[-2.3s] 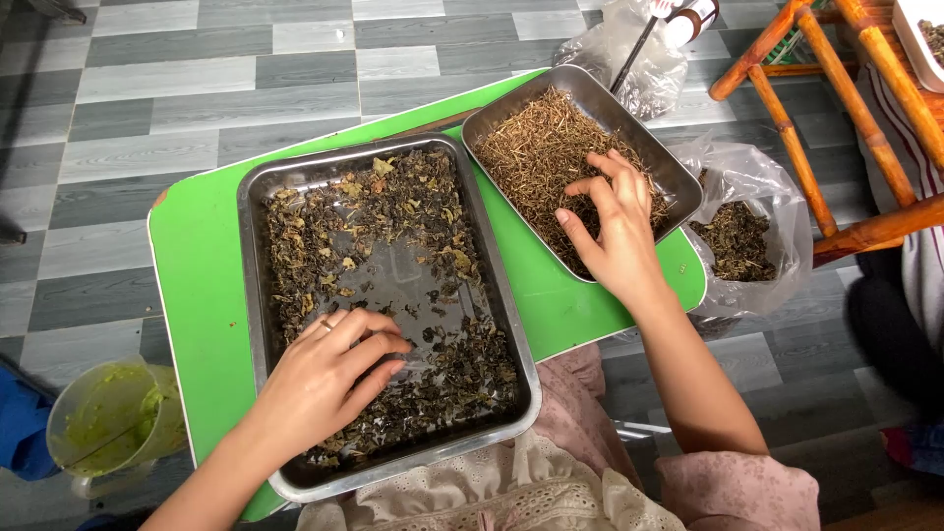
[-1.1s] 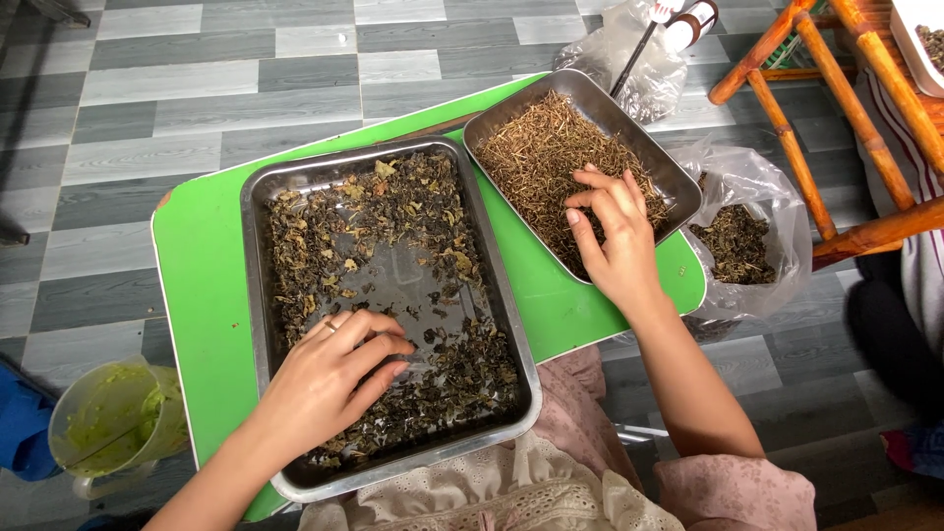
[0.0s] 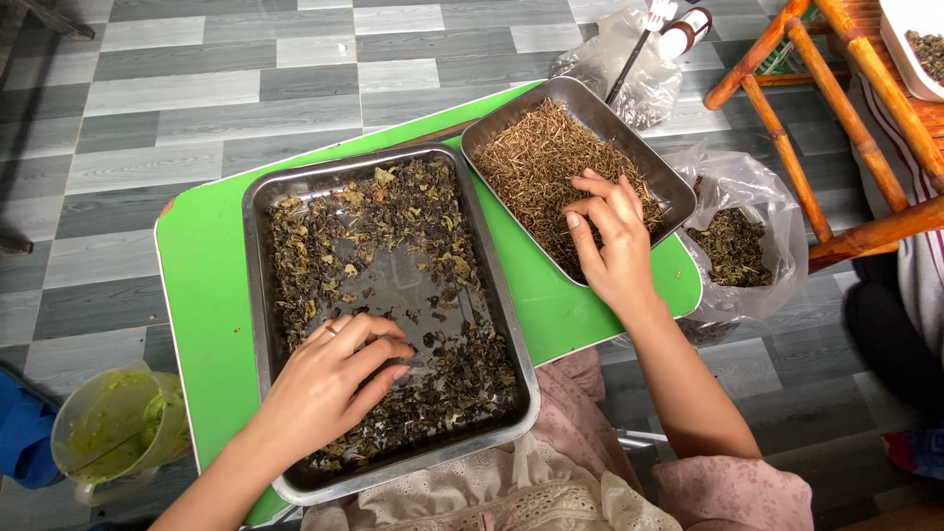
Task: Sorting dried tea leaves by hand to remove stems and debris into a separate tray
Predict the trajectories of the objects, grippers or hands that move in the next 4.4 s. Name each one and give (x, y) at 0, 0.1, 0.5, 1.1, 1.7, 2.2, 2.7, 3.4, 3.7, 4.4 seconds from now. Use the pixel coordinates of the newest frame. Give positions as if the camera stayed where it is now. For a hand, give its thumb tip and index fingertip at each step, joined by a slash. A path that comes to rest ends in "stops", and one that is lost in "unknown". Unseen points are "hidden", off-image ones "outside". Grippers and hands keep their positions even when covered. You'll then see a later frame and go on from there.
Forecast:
left hand: (400, 369)/(407, 355) (400, 369)/(407, 355) (400, 369)/(407, 355) (400, 370)/(407, 356) (398, 369)/(405, 355) (398, 369)/(405, 355) (393, 358)/(394, 340) (383, 347)/(386, 333) (378, 343)/(382, 328) (375, 341)/(378, 322)
right hand: (573, 214)/(566, 214) (572, 214)/(565, 214) (574, 214)/(566, 215) (575, 214)/(567, 215) (568, 220)/(562, 220) (569, 221)/(562, 220) (550, 254)/(542, 251) (498, 300)/(494, 291) (441, 346)/(426, 313) (438, 346)/(424, 320)

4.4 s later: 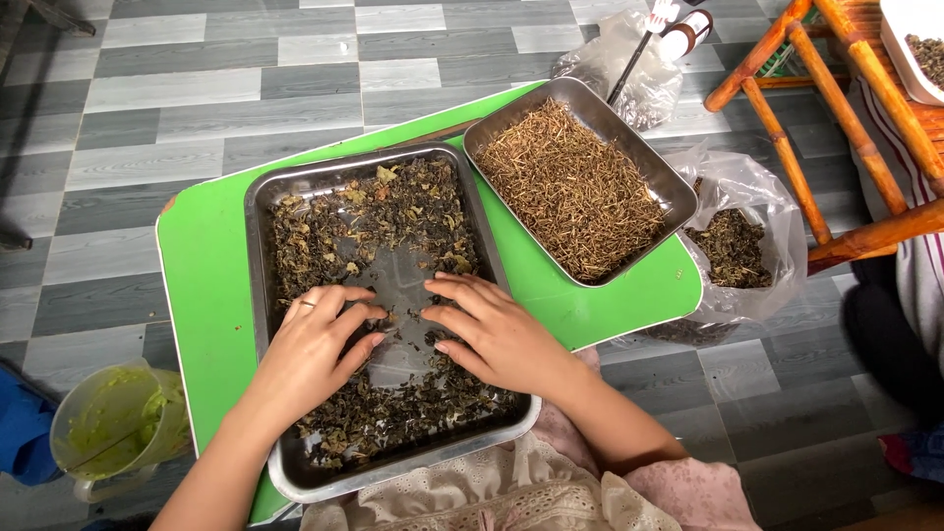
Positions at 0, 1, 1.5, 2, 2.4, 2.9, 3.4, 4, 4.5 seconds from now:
left hand: (376, 339)/(380, 320) (337, 310)/(340, 297) (310, 305)/(312, 289) (316, 308)/(314, 289) (323, 313)/(323, 293) (330, 315)/(328, 296) (337, 324)/(336, 301) (345, 332)/(341, 311) (358, 327)/(353, 320)
right hand: (440, 344)/(426, 318) (470, 313)/(461, 300) (386, 353)/(369, 347) (351, 416)/(333, 401) (418, 313)/(385, 324) (421, 287)/(402, 291) (436, 291)/(423, 295) (447, 293)/(431, 291) (450, 295)/(435, 294)

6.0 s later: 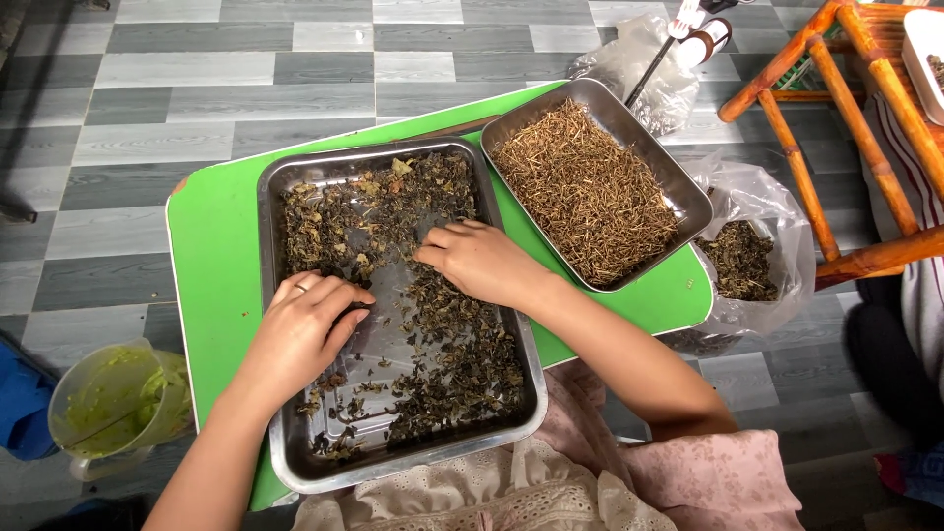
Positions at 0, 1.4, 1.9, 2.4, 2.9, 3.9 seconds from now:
right hand: (439, 265)/(422, 260) (463, 351)/(450, 320) (492, 349)/(479, 330) (475, 360)/(466, 339) (471, 388)/(451, 345) (456, 296)/(434, 285)

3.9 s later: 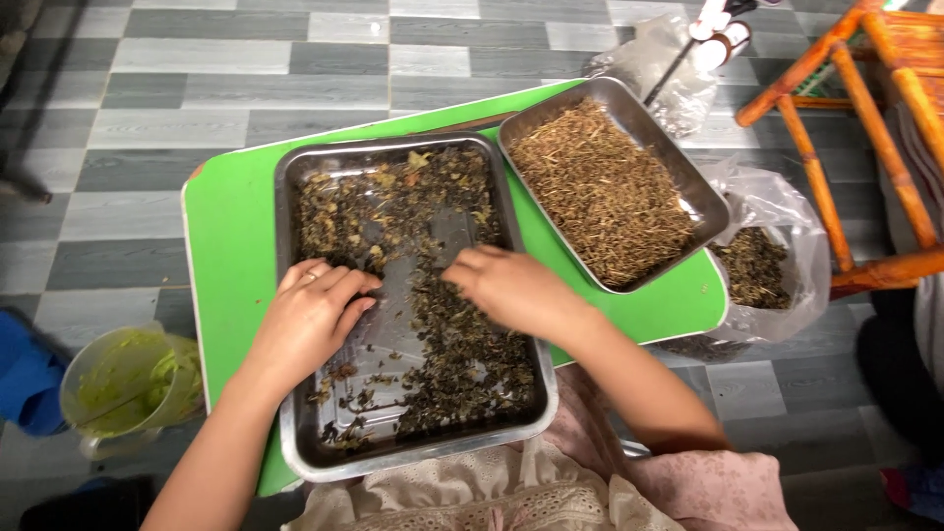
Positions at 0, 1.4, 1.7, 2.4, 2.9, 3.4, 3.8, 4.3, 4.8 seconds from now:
left hand: (372, 303)/(372, 288) (369, 302)/(371, 289) (369, 303)/(370, 287) (368, 303)/(370, 290) (376, 308)/(376, 296) (327, 236)/(328, 223) (343, 245)/(337, 213) (359, 247)/(355, 227) (354, 243)/(352, 225)
right hand: (469, 291)/(448, 279) (395, 227)/(391, 194) (411, 276)/(396, 234) (432, 301)/(412, 312) (416, 317)/(400, 324) (483, 228)/(476, 221) (419, 199)/(414, 196) (413, 197)/(419, 195) (407, 202)/(410, 213)

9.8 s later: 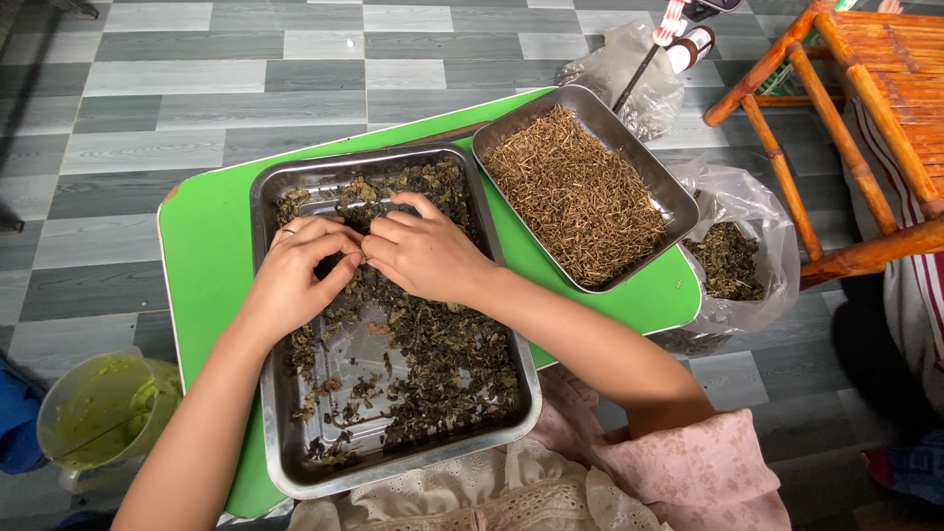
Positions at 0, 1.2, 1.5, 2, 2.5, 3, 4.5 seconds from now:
left hand: (354, 259)/(357, 260) (360, 264)/(362, 265) (366, 270)/(367, 270) (349, 258)/(347, 266) (360, 264)/(348, 274) (356, 283)/(358, 262) (347, 264)/(345, 237)
right hand: (371, 257)/(369, 249) (374, 262)/(375, 260) (378, 266)/(377, 267) (487, 214)/(491, 215) (507, 234)/(516, 229) (414, 336)/(395, 298) (384, 275)/(384, 237)

